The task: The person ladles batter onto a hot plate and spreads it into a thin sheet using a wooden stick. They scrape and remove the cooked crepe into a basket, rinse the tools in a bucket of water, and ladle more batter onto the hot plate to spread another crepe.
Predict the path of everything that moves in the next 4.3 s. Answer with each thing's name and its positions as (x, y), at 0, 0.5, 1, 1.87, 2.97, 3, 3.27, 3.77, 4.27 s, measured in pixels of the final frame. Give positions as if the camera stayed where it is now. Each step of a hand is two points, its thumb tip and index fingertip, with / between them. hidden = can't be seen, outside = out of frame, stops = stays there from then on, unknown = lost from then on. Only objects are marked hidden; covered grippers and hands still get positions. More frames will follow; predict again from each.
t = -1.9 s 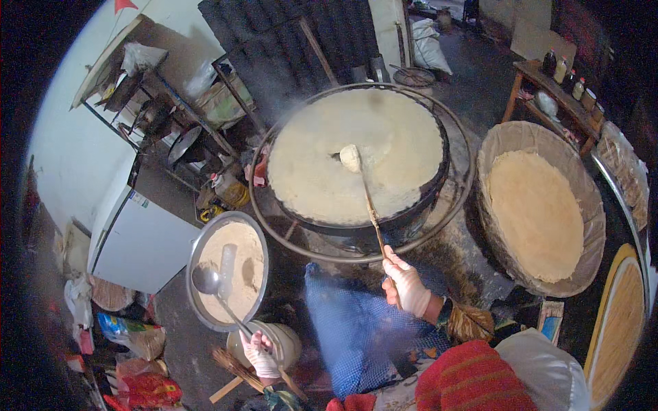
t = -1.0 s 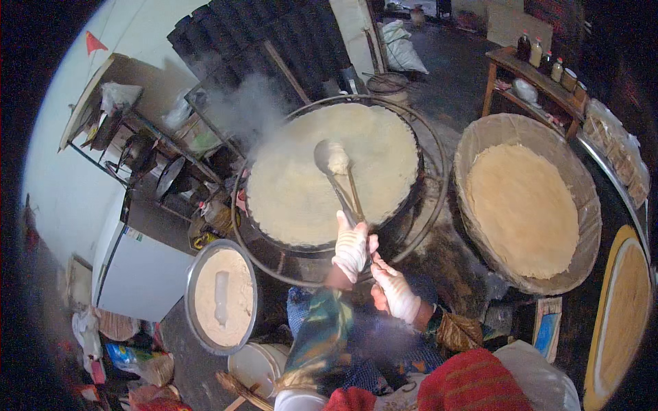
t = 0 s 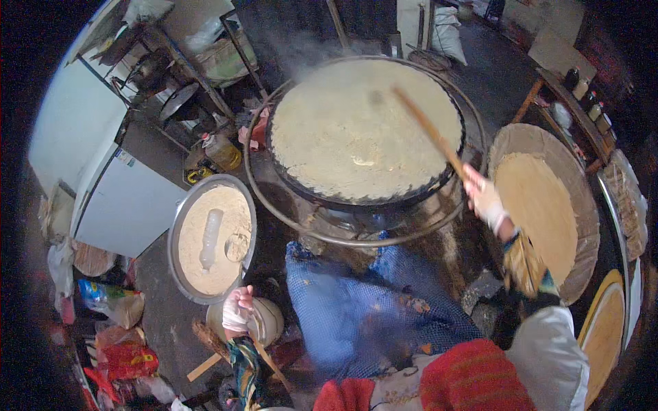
short wooden spreader stick: (432, 134) (359, 169) (449, 137) (406, 151) (336, 189) (325, 193) (356, 144) (406, 141) (326, 167)
left hand: (241, 290)/(244, 290) (254, 249)/(248, 225) (381, 250)/(375, 236) (265, 240)/(260, 209) (294, 238)/(289, 221) (296, 244)/(292, 227) (336, 245)/(331, 239) (358, 247)/(348, 237) (395, 240)/(392, 229)
right hand: (467, 184)/(465, 169) (399, 223)/(393, 209) (451, 183)/(451, 174) (426, 206)/(421, 197) (376, 235)/(367, 224) (367, 244)/(361, 227) (390, 203)/(382, 192) (425, 192)/(422, 190) (369, 216)/(364, 200)

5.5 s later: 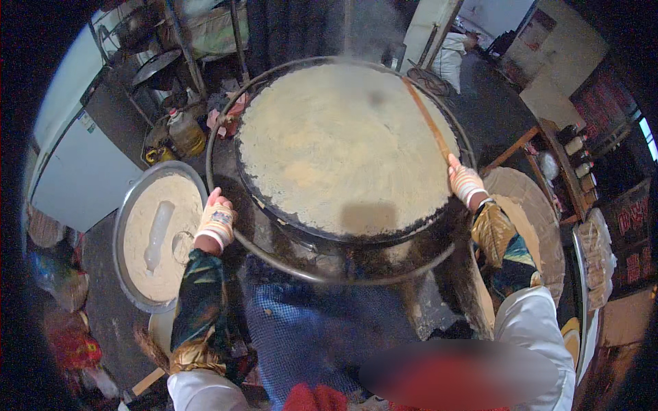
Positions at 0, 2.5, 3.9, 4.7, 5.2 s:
short wooden spreader stick: (429, 121) (200, 368) hidden hidden hidden
long wooden spreader stick: (215, 380) (215, 380) (440, 256) (248, 245) (416, 234)
left hand: (214, 198)/(218, 187) (320, 336)/(319, 321) (430, 265)/(441, 214) (255, 240)/(239, 190) (414, 236)/(421, 194)
right hand: (450, 169)/(449, 160) (217, 384)/(212, 367) (451, 346)/(452, 323) (320, 298)/(312, 273) (436, 321)/(432, 301)

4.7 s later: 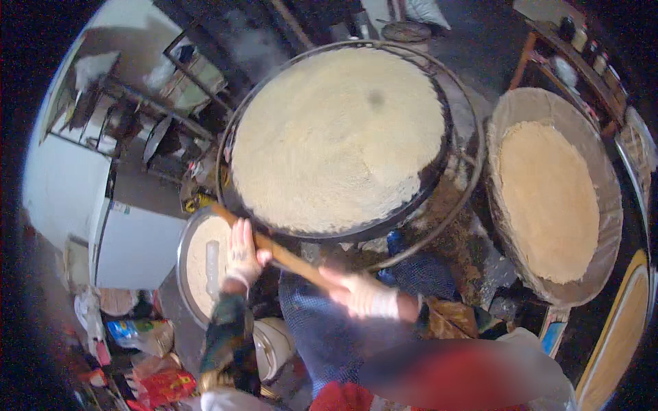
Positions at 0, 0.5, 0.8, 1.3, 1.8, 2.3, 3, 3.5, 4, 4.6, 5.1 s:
long wooden spreader stick: (280, 254) (432, 199) (352, 206) (399, 215) (382, 172) (311, 255) (405, 214) (342, 206) (270, 266) (434, 218) (330, 203)
left hand: (280, 250)/(251, 212) (430, 202)/(427, 154) (347, 204)/(332, 158) (407, 241)/(391, 174) (378, 176)/(362, 133) (304, 255)/(274, 217) (407, 223)/(383, 172) (307, 263)/(285, 241) (374, 281)/(366, 266) (435, 217)/(429, 165) (321, 201)/(304, 161)
right hand: (340, 290)/(331, 268) (464, 295)/(463, 271) (411, 282)/(402, 257) (449, 326)/(454, 298) (435, 260)/(421, 241) (380, 315)/(372, 286) (470, 305)/(455, 286) (391, 286)/(388, 257) (358, 312)/(353, 285) (469, 317)/(467, 292) (381, 276)/(374, 254)

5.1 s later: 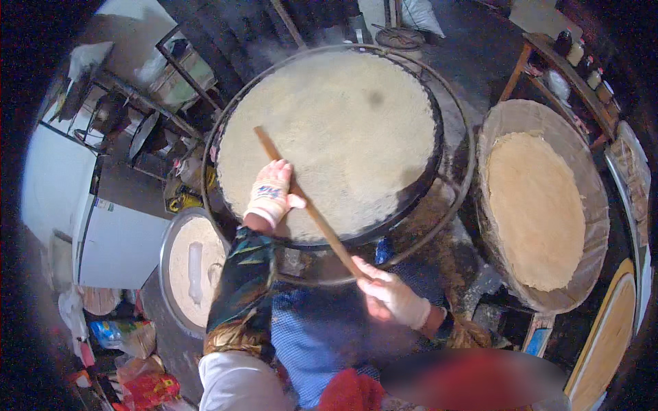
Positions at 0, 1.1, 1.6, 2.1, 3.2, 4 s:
long wooden spreader stick: (313, 209) (339, 166) (306, 260) (426, 195) (418, 200) (294, 268)
left hand: (304, 207)/(287, 166) (333, 161)/(317, 133) (301, 262)/(271, 222) (420, 196)/(412, 151) (407, 205)/(396, 152) (289, 267)/(256, 232)
right hand: (363, 283)/(356, 260) (389, 231)/(380, 215) (375, 321)/(370, 294) (454, 295)/(449, 275) (438, 312)/(445, 284) (366, 325)/(358, 297)

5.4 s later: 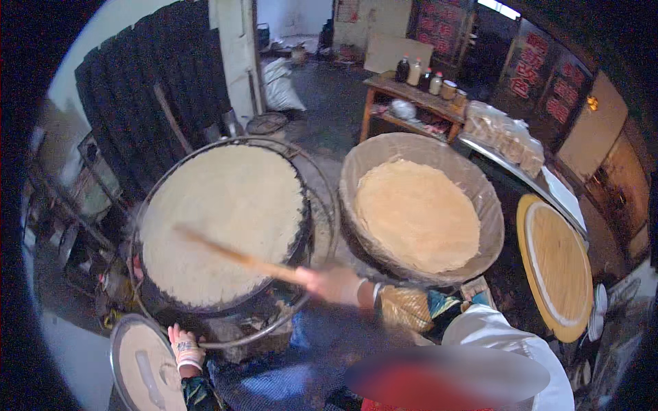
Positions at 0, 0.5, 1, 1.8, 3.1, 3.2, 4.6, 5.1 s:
long wooden spreader stick: (245, 259) (201, 299) outside stops
blue scraper: hidden hidden hidden (488, 293) (249, 304) (243, 299) (239, 298) (241, 293)
large thin pale crepe: (222, 226) (207, 225) (224, 213) (224, 213) (224, 213) (224, 213) (213, 216) (216, 211)
left hand: (203, 345)/(191, 332) (275, 309)/(286, 316) (303, 324)/(289, 318) (235, 360)/(213, 353) (242, 360)/(222, 356) (245, 358)/(224, 353) (330, 303)/(324, 303) (248, 352)/(220, 347)
right hand: (314, 281)/(299, 273) (270, 321)/(260, 309) outside (466, 309)/(492, 290) (280, 289)/(268, 283) (276, 279)/(266, 274) (272, 265)/(277, 262) (269, 261)/(275, 258)

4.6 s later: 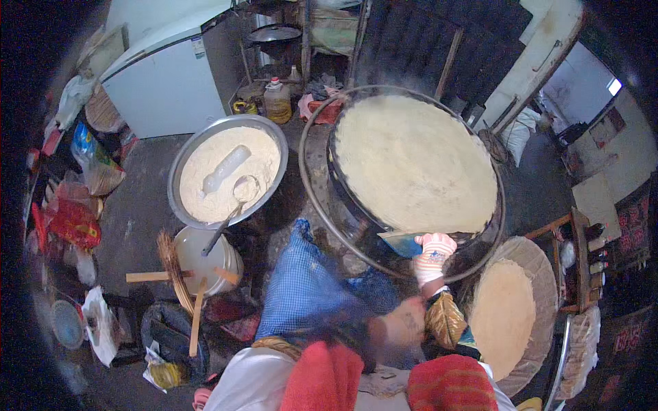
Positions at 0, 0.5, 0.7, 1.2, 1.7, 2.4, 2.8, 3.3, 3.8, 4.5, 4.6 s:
blue scraper: (405, 244) (410, 242) (408, 237) (411, 230) (413, 229) (395, 217) (403, 216) (400, 215) (405, 209) (406, 197) (403, 192)
round rotating griddle with ring handle: (411, 174) (411, 174) (411, 174) (411, 174) (411, 174) (411, 174) (411, 174) (438, 203) stops
large thin pale crepe: (415, 164) (422, 165) (421, 166) (421, 168) (427, 168) (443, 178) (451, 181) (449, 185) (454, 177) stops
left hand: (407, 300)/(405, 296) (327, 259)/(315, 233) (325, 258)/(313, 232) (331, 262)/(319, 237) (343, 266)/(333, 241) (282, 189)/(285, 161) (305, 161)/(322, 146) (382, 292)/(377, 292) (357, 302)/(341, 279) (352, 297)/(337, 277) (350, 298)/(336, 278)
right hand: (417, 241)/(421, 243) (420, 237)/(424, 240) (420, 236)/(423, 237) (424, 231)/(426, 231) (427, 231)/(428, 230) (411, 229)/(407, 224) (419, 234)/(415, 222) (416, 230)/(413, 222) (419, 221)/(417, 213) (428, 181)/(426, 180) (428, 190)/(426, 189)

